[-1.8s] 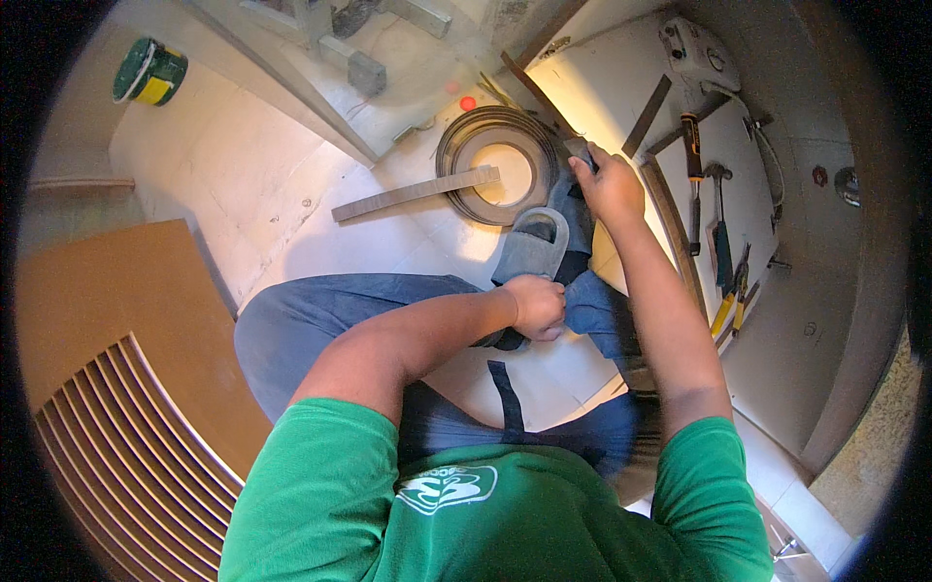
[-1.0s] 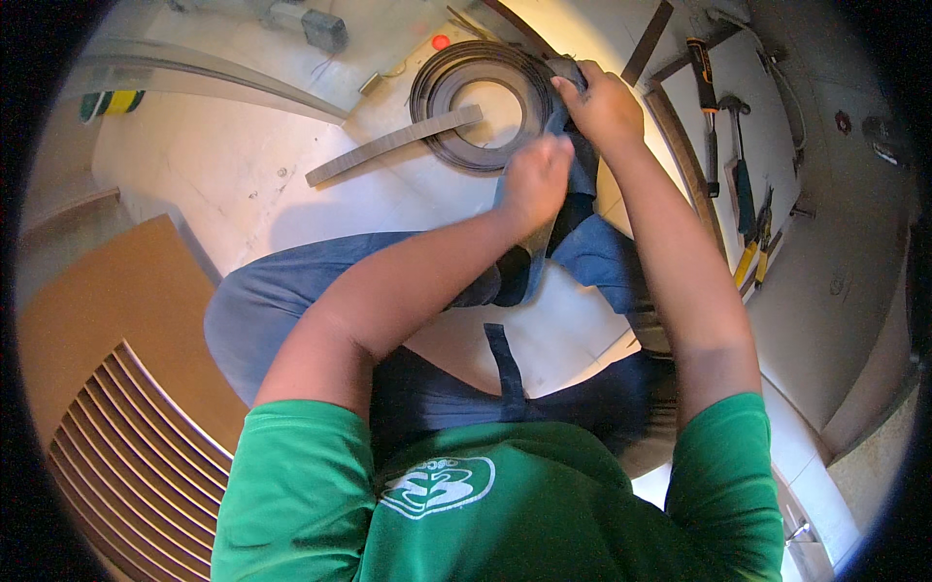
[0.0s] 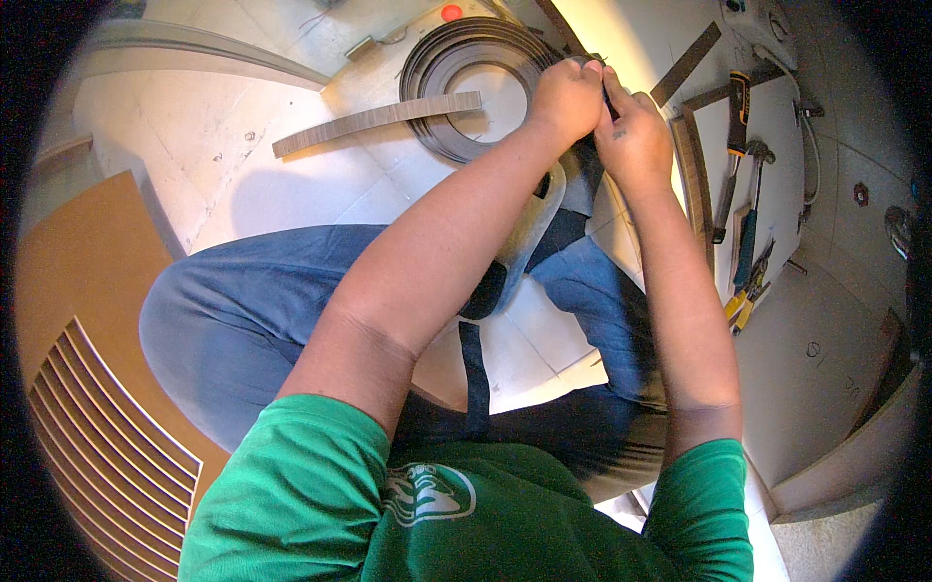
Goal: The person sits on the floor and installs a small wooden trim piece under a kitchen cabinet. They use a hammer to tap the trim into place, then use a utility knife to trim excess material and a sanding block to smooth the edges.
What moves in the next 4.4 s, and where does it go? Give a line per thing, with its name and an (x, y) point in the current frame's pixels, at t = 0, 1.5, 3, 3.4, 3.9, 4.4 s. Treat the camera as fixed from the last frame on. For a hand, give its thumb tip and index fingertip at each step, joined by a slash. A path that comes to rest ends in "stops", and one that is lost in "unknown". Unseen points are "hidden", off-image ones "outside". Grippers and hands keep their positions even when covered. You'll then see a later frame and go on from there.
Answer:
flat metal blade: (600, 81) (593, 70) (597, 58) (585, 61) (597, 58) (576, 53)
left hand: (595, 70)/(584, 80) (593, 80)/(591, 76) (595, 66)/(590, 61) (584, 60)/(579, 64) (591, 60)/(590, 52) (577, 44)/(568, 57)
right hand: (596, 102)/(606, 69) (588, 94)/(602, 68) (588, 72)/(604, 54) (575, 72)/(593, 55) (584, 61)/(599, 45) (567, 68)/(586, 46)

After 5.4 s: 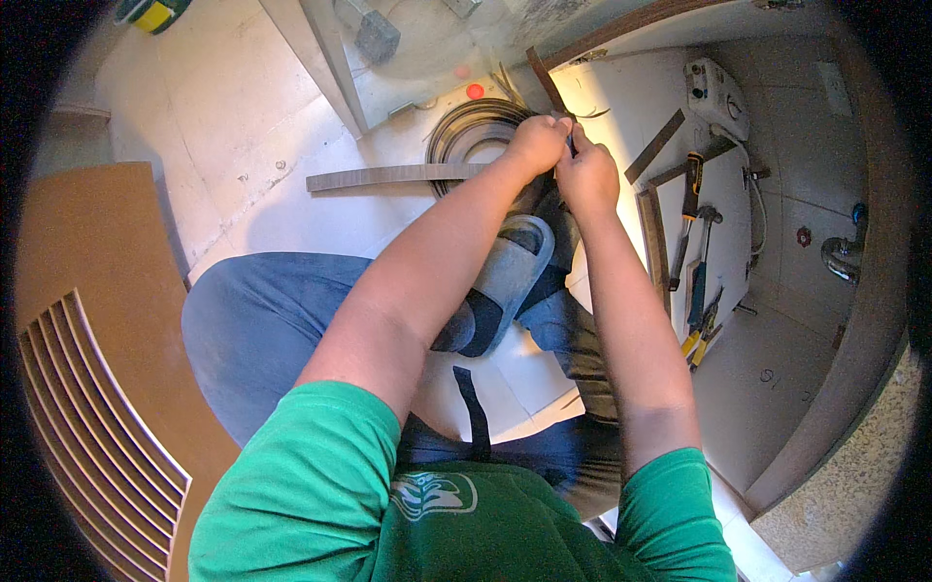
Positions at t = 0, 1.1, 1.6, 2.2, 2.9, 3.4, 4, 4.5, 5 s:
flat metal blade: (568, 131) (563, 125) (574, 113) (559, 116) (573, 108) (584, 240) (570, 292) (568, 292) hidden
left hand: (568, 131)/(561, 137) (562, 117)/(557, 124) (577, 112)/(563, 117) (562, 106)/(553, 118) (571, 105)/(561, 108) (550, 106)/(549, 112) (553, 96)/(545, 111) (551, 95)/(542, 111) (571, 129)/(555, 136)
right hand: (560, 143)/(576, 126) (555, 135)/(571, 116) (564, 122)/(577, 109) (549, 121)/(566, 107) (560, 111)/(575, 101) (574, 256)/(594, 229) (562, 305)/(575, 283) (561, 304)/(572, 283) unknown

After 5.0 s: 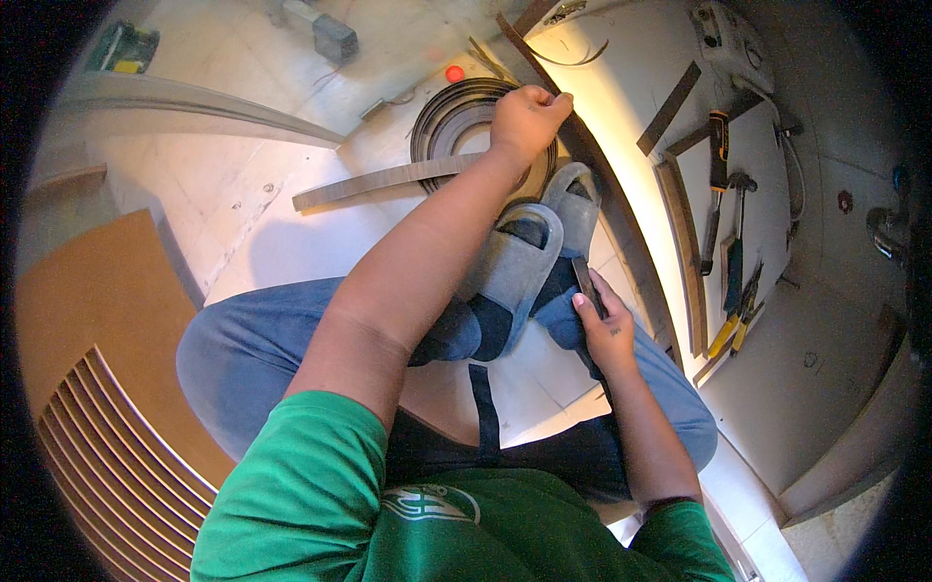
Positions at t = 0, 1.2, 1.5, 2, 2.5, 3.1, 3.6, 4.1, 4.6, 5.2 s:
flat metal blade: hidden (556, 93) (557, 89) (555, 86) (566, 98) (628, 91) (570, 77) (525, 63) (495, 47) (508, 35)
left hand: (568, 100)/(553, 109) (529, 80)/(541, 99) (545, 79)/(543, 95) (550, 69)/(544, 83) (525, 57)/(531, 67) (531, 58)/(531, 70) (539, 71)/(561, 88) (509, 53)/(518, 67) (490, 39)/(489, 59) (498, 34)/(512, 39)

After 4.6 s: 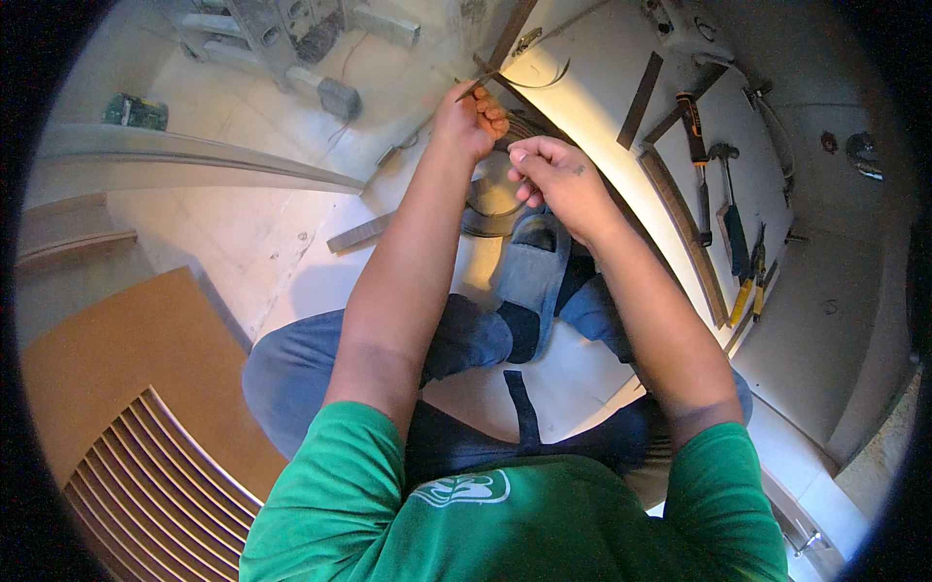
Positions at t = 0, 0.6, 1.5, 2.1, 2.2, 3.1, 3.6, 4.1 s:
flat metal blade: (476, 83) (485, 70) (485, 63) (450, 75) (449, 75) (452, 71) (455, 72) hidden
left hand: (471, 77)/(474, 95) (476, 71)/(489, 73) (484, 87)/(472, 78) (485, 76)/(478, 72) (485, 75)/(479, 71) (486, 73)/(480, 75) (490, 74)/(481, 67) (499, 69)/(486, 69)
right hand: (514, 152)/(507, 160) (522, 111)/(520, 129) (489, 27)/(502, 69) (586, 278)/(598, 261) (586, 282)/(598, 264) (578, 279)/(591, 262) unknown

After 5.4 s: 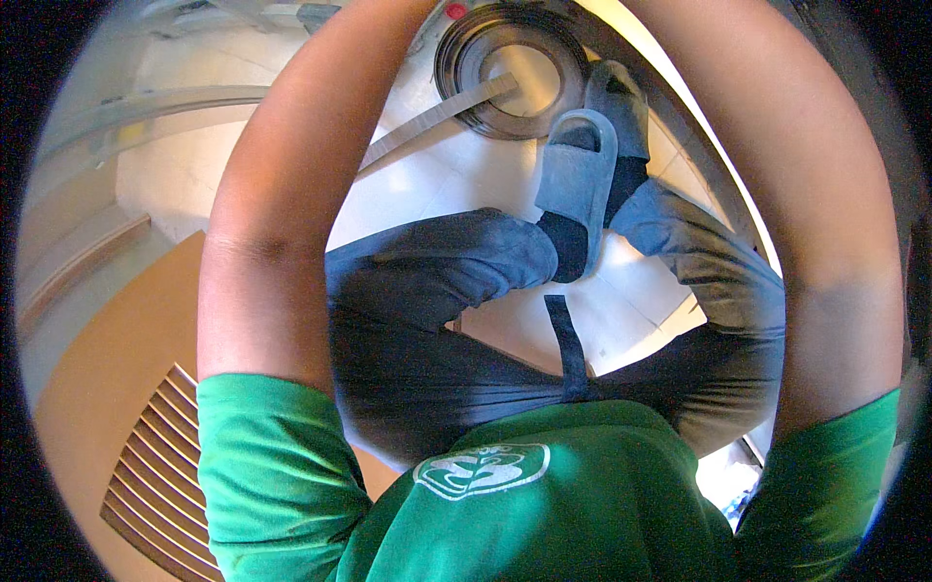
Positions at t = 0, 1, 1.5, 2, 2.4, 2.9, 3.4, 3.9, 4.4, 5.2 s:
left hand: outside outside outside outside outside (500, 4)/outside outside outside outside (566, 71)/(561, 66)
right hand: outside outside outside outside outside outside outside outside outside (612, 47)/(584, 75)

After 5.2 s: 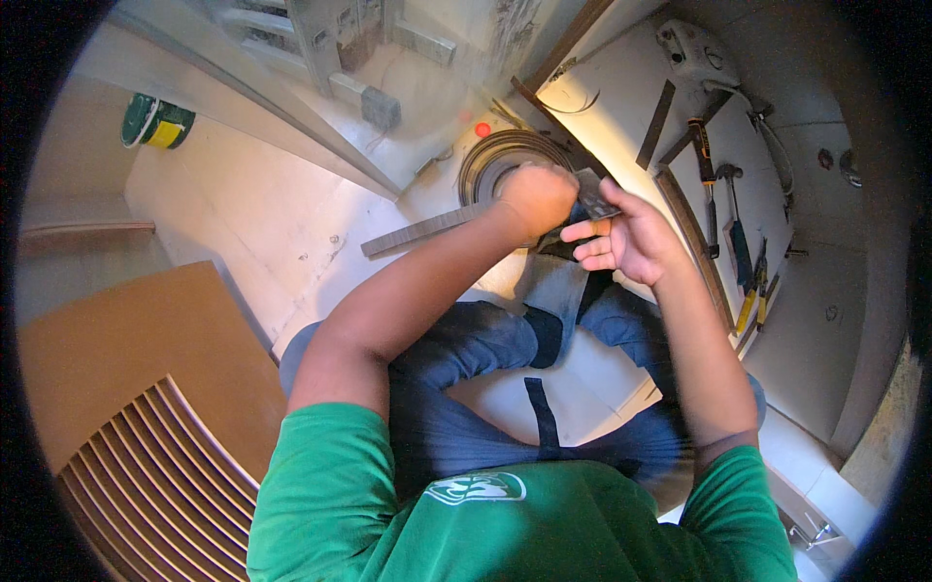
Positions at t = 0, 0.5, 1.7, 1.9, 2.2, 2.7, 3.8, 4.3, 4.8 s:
flat metal blade: (593, 195) (604, 182) (586, 144) (590, 136) (576, 137) (561, 124) (560, 115) (558, 124) (552, 119)
left hand: (564, 195)/(559, 191) (539, 145)/(536, 142) (549, 133)/(558, 142) (555, 143)/(560, 147) (559, 146)/(561, 152) (549, 129)/(560, 143) (553, 111)/(555, 115) (548, 114)/(554, 127) (544, 110)/(546, 120)
right hand: (604, 184)/(580, 202) (603, 206)/(594, 186) (594, 150)/(590, 153) (587, 149)/(595, 134) (574, 149)/(590, 125) (563, 139)/(565, 115) (556, 126)/(560, 108) (554, 135)/(556, 116) (547, 128)/(551, 110)

